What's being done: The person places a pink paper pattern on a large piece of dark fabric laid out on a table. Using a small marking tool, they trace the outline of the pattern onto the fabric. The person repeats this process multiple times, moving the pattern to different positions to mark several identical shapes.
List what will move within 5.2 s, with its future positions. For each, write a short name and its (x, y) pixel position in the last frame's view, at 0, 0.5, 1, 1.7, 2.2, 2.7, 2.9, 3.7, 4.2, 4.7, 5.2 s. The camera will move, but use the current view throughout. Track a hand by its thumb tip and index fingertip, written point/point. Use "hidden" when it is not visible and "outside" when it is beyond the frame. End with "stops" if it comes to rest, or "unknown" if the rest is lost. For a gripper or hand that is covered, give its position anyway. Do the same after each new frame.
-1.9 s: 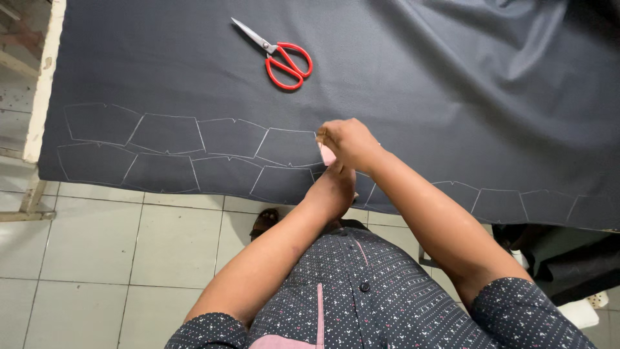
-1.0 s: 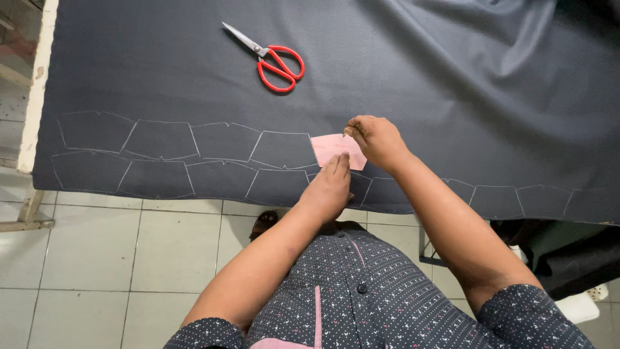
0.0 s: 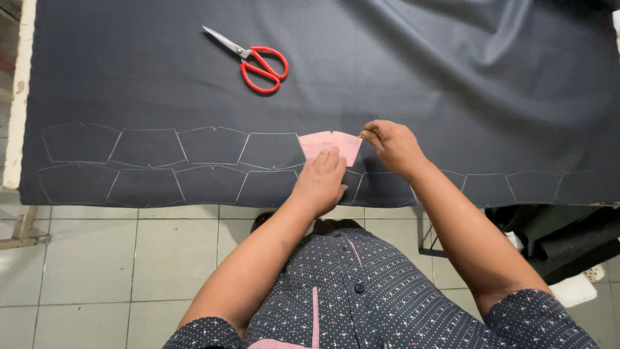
pink paper pattern: (330, 147) (329, 151) (333, 153) (332, 155) (402, 154) (434, 157) (421, 159) (409, 155) (409, 156) (403, 154) (393, 154)
thin yellow marking tool: (366, 134) (361, 154) (360, 169) (340, 167) (433, 145) (481, 155) (462, 157) (448, 161) (447, 162) (440, 145) (378, 156)
left hand: (344, 188)/(342, 159) (340, 152)/(335, 159) (335, 135)/(334, 154) (331, 156)/(330, 142) (387, 162)/(383, 161) (406, 175)/(400, 163) (391, 171)/(388, 166) (381, 168)/(379, 165) (382, 169)/(379, 164) (404, 181)/(405, 162) (394, 191)/(397, 174)
right hand: (363, 134)/(365, 132) (359, 155)/(361, 152) (357, 172)/(359, 168) (342, 165)/(340, 166) (425, 149)/(418, 152) (460, 163)/(462, 160) (446, 162)/(444, 159) (434, 169)/(434, 157) (434, 169)/(434, 157) (441, 131)/(435, 133) (378, 150)/(375, 149)

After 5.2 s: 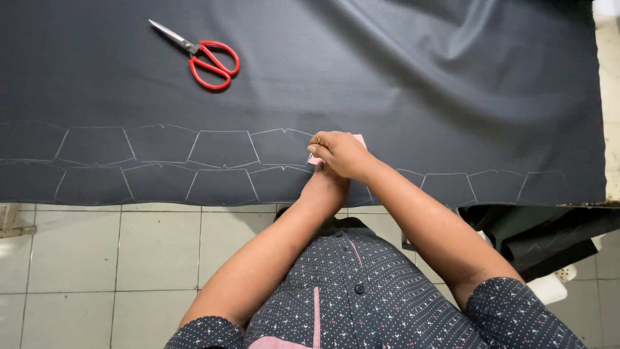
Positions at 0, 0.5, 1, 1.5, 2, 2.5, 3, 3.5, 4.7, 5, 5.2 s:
pink paper pattern: (338, 150) (332, 152) (332, 151) (340, 150) (340, 150) (349, 149) (352, 146) (350, 149) (345, 147) (355, 142) (379, 136)
thin yellow marking tool: (312, 154) (318, 138) (324, 128) (366, 130) (373, 153) (374, 160) (358, 162) (352, 165) hidden hidden hidden
left hand: (339, 188)/(343, 170) (341, 183)/(342, 170) (340, 180)/(343, 161) (341, 173)/(353, 158) (345, 167)/(352, 161) (352, 154)/(350, 156) (356, 150)/(352, 154) (356, 148)/(352, 152) (335, 160)/(340, 137) (345, 150)/(344, 122) (371, 132)/(367, 125)
right hand: (310, 148)/(311, 147) (312, 136)/(315, 134) (319, 128)/(323, 126) (361, 130)/(363, 128) (372, 152)/(373, 151) (372, 162)/(373, 159) (357, 165)/(358, 160) (349, 167)/(348, 164) (393, 237)/(371, 222) unknown

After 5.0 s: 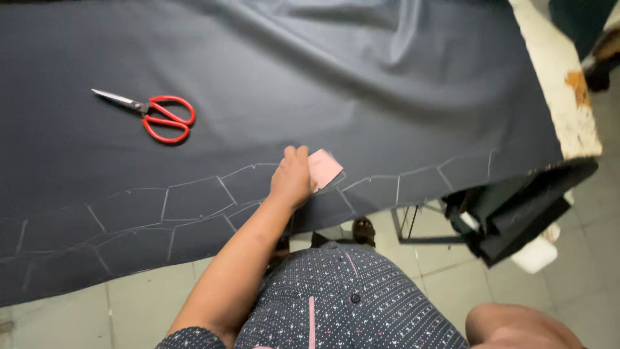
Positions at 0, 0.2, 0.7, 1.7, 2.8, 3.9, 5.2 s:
pink paper pattern: (321, 170) (341, 159) (399, 153) (375, 160) (375, 161) (374, 162) (354, 171)
thin yellow marking tool: hidden hidden (440, 140) (404, 145) (404, 146) (401, 148) (340, 161)
left hand: (312, 179)/(305, 153) (333, 157)/(328, 151) (383, 173)/(376, 157) (346, 173)/(343, 157) (342, 173)/(344, 159) (354, 179)/(347, 165) (372, 199)/(368, 187)

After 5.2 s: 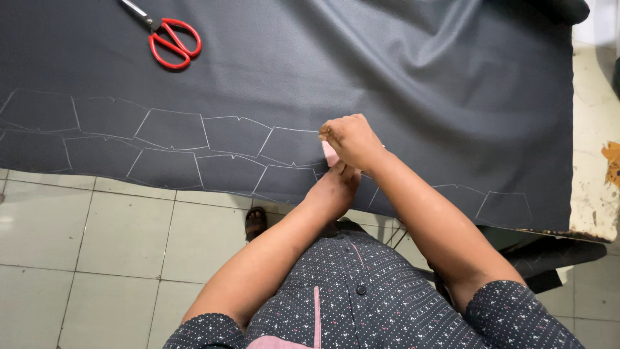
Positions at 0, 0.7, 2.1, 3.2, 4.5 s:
pink paper pattern: (339, 155) (347, 152) (358, 153) (360, 151) (375, 144)
thin yellow marking tool: (323, 135) (358, 131) (393, 154) (351, 171) (608, 90)
left hand: (347, 190)/(349, 176) (349, 189)/(356, 166) (366, 159)/(361, 163) (358, 136)/(360, 155) (426, 150)/(426, 124)
right hand: (319, 136)/(322, 134) (353, 132)/(355, 130) (392, 157)/(392, 155) (351, 174)/(348, 169) (580, 88)/(590, 91)

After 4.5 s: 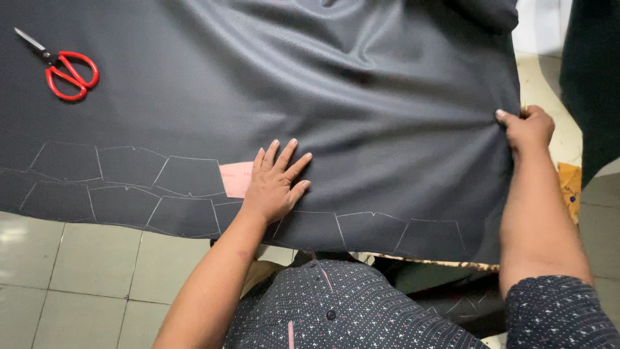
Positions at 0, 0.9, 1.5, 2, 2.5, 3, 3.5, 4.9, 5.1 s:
pink paper pattern: (246, 179) (252, 187) (301, 201) (302, 197) (302, 198) (302, 197) (302, 197) (298, 197) (290, 197)
thin yellow marking tool: (524, 110) (419, 208) (342, 204) (345, 207) (344, 209) (343, 208) (343, 208) (259, 200) (269, 177)
left hand: (308, 184)/(308, 155) (250, 205)/(236, 162) (279, 225)/(277, 214) (267, 211)/(265, 204) (264, 209)/(263, 204) (266, 209)/(264, 204) (266, 209)/(264, 203) (302, 249)/(302, 213) (301, 249)/(300, 211)
right hand: (493, 107)/(508, 110) (406, 209)/(421, 188) (325, 206)/(330, 196) (328, 206)/(333, 198) (329, 215)/(333, 198) (330, 213)/(335, 195) (331, 213)/(335, 196) (254, 194)/(260, 191) (261, 181)/(267, 178)

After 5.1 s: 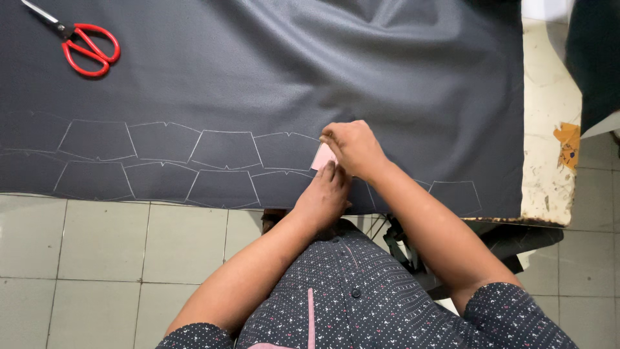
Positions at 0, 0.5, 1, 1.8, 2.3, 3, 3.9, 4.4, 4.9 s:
pink paper pattern: (335, 158) (337, 158) (349, 156) (355, 159) (358, 158) (359, 159) (351, 158) (412, 159) (412, 158)
thin yellow marking tool: (325, 136) (340, 136) (377, 139) (386, 173) (361, 178) (358, 179) (379, 172) (459, 158) (455, 154)
left hand: (347, 205)/(346, 170) (348, 204)/(348, 169) (353, 187)/(358, 166) (362, 155)/(351, 166) (364, 145)/(348, 164) (363, 144)/(349, 160) (336, 171)/(336, 144) (379, 174)/(387, 159) (384, 157)/(382, 148)
right hand: (319, 140)/(323, 138) (336, 137)/(341, 135) (375, 139)/(376, 137) (386, 174)/(386, 171) (363, 181)/(364, 176) (359, 182)/(359, 177) (383, 172)/(374, 171) (435, 162)/(441, 154) (434, 159)/(442, 152)

